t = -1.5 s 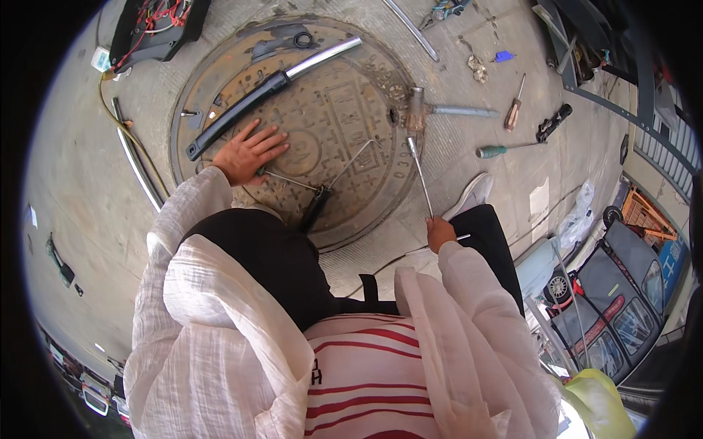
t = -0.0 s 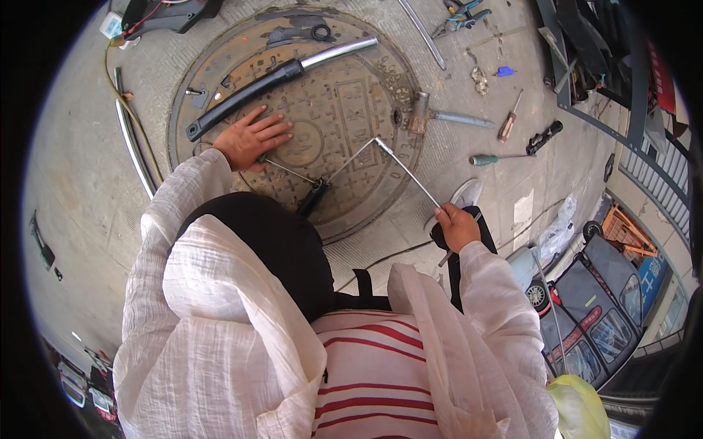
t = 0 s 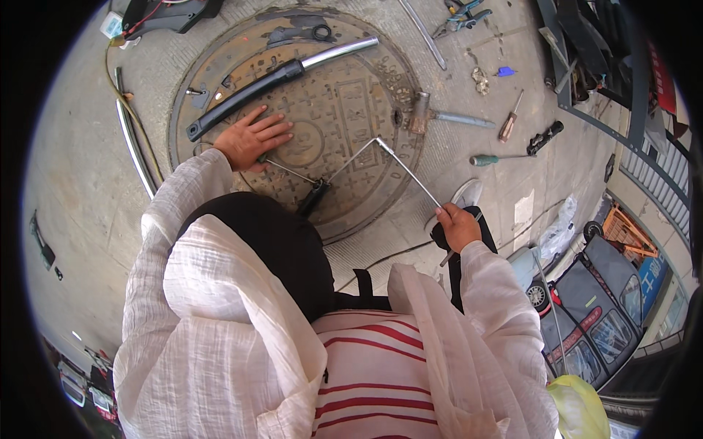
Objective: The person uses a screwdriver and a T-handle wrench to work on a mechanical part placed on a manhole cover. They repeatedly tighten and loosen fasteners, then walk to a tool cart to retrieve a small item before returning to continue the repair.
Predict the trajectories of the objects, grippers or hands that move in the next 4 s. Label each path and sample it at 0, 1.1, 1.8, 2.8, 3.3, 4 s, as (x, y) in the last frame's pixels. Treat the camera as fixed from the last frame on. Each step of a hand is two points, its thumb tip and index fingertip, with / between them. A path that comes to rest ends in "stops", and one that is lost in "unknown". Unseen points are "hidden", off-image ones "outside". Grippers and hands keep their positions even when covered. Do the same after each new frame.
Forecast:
chrome T-handle socket wrench: (417, 182) (397, 219) stops
right hand: (437, 210)/(442, 214) (371, 134)/(378, 150) (365, 134)/(360, 137) stops

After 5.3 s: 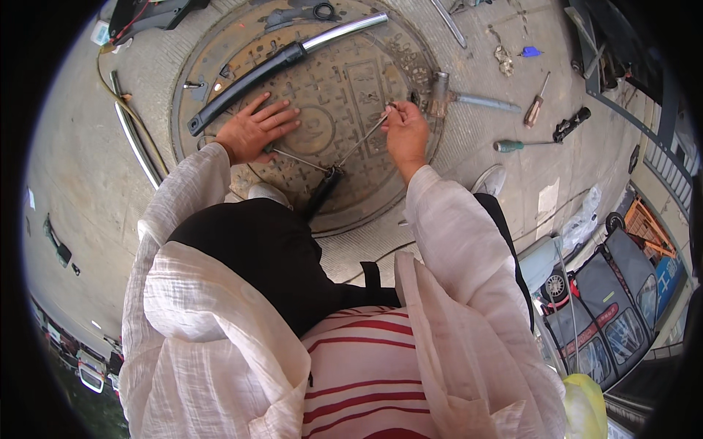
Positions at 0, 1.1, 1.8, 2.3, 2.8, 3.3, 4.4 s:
chrome T-handle socket wrench: (404, 222) (404, 222) (404, 222) (404, 222) (404, 222) (425, 158) (336, 54)
right hand: (387, 107)/(388, 105) (376, 113)/(373, 109) (367, 123)/(363, 127) (364, 122)/(360, 131) (365, 125)/(360, 131) (403, 140)/(412, 147) (437, 36)/(437, 35)

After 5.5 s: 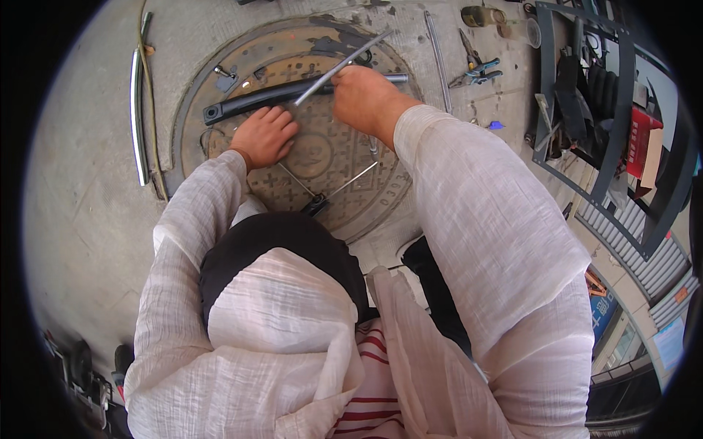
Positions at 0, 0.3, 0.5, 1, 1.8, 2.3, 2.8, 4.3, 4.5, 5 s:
chrome T-handle socket wrench: (349, 88) (350, 93) (353, 97) (347, 99) (343, 105) (325, 100) (336, 107) (395, 79) (386, 79) (375, 105)
left hand: (289, 141)/(291, 130) (289, 142)/(291, 130) (292, 146)/(298, 131) (293, 148)/(310, 123) (291, 147)/(304, 125) stops
right hand: (358, 111)/(361, 108) (350, 104)/(351, 100) (354, 119)/(353, 113) (353, 134)/(356, 120) (338, 131)/(345, 124) (307, 121)/(316, 108) (321, 111)/(325, 110) (379, 71)/(360, 92) (370, 76)/(355, 97) (348, 101)/(346, 117)

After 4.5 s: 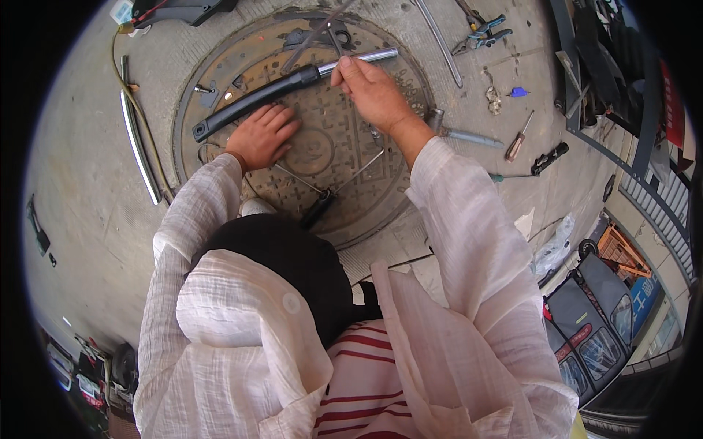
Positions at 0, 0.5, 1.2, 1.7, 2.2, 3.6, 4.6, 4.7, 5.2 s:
chrome T-handle socket wrench: (345, 59) (339, 91) (322, 96) (362, 124) (404, 154) (440, 218) (422, 204) (425, 202) (420, 198)
green-handled screwdriver: (289, 171) (289, 171) (289, 171) (289, 171) (289, 171) (289, 171) (286, 183) (286, 183) (294, 187)
left hand: (286, 145)/(298, 121) (285, 145)/(298, 122) (285, 145)/(298, 120) (284, 141)/(297, 119) (284, 142)/(297, 120) (277, 141)/(285, 116) (254, 177)/(268, 169) (254, 179)/(268, 171) (274, 189)/(278, 181)
right hand: (343, 59)/(335, 85) (323, 91)/(330, 107) (292, 90)/(298, 108) (334, 126)/(350, 147) (374, 165)/(391, 181) (493, 243)/(476, 248) (421, 219)/(422, 214) (427, 217)/(427, 211) (431, 216)/(432, 205)

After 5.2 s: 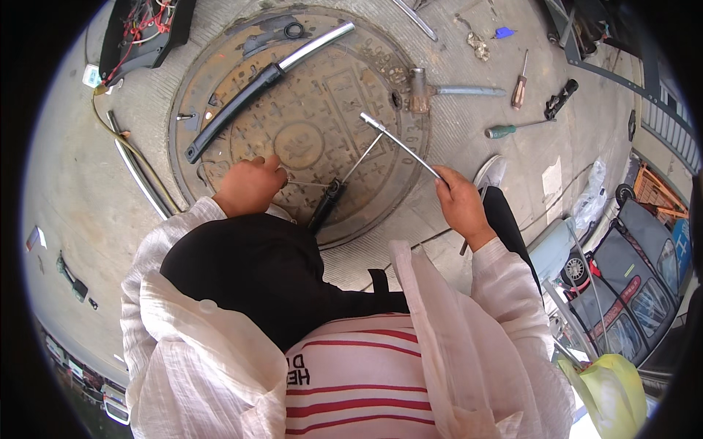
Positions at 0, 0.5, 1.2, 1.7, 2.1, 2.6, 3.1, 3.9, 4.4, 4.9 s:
chrome T-handle socket wrench: (423, 165) (453, 173) (443, 132) (401, 112) (426, 143) (428, 150) (435, 157) (442, 175) (439, 174) (430, 177)
green-handled screwdriver: (291, 182) (291, 179) (295, 177) (303, 173) (299, 176) (295, 176) stops
left hand: (271, 188)/(273, 180) (280, 187)/(270, 171) (282, 186)/(273, 170) (281, 187)/(275, 167) (286, 177)/(294, 141) (286, 180)/(301, 137) (278, 183)/(300, 134) (270, 183)/(298, 134) unknown
right hand: (439, 182)/(437, 170) (487, 202)/(470, 178) (448, 156)/(445, 148) (401, 154)/(399, 145) (454, 188)/(455, 175) (451, 163)/(451, 161) (458, 175)/(463, 173) (460, 193)/(475, 205) (459, 195)/(472, 203) (450, 194)/(460, 203)

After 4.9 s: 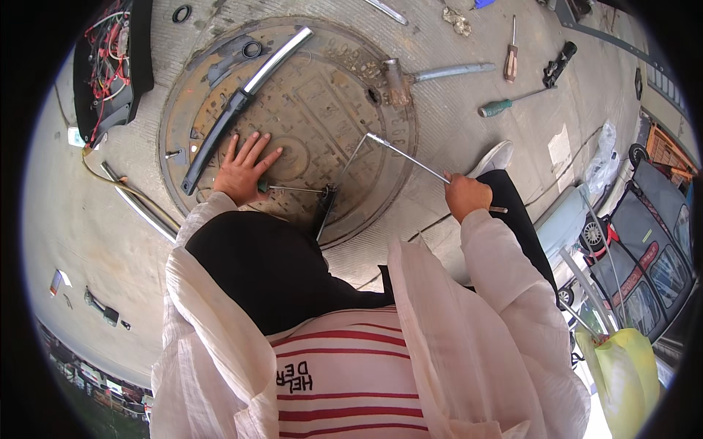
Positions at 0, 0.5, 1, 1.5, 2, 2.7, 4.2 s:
chrome T-handle socket wrench: (423, 167) (420, 161) (425, 165) (465, 152) (457, 142) stops
left hand: (266, 197)/(281, 147) (266, 198)/(282, 149) (270, 196)/(284, 146) (273, 195)/(286, 144) (268, 194)/(276, 165) (271, 192)/(269, 187) (266, 193)/(268, 185)
right hand: (447, 181)/(458, 188) (433, 163)/(445, 174) (442, 180)/(457, 181) (467, 180)/(471, 182) (370, 135)/(373, 132) (362, 129)/(360, 133) (349, 126)/(347, 128)

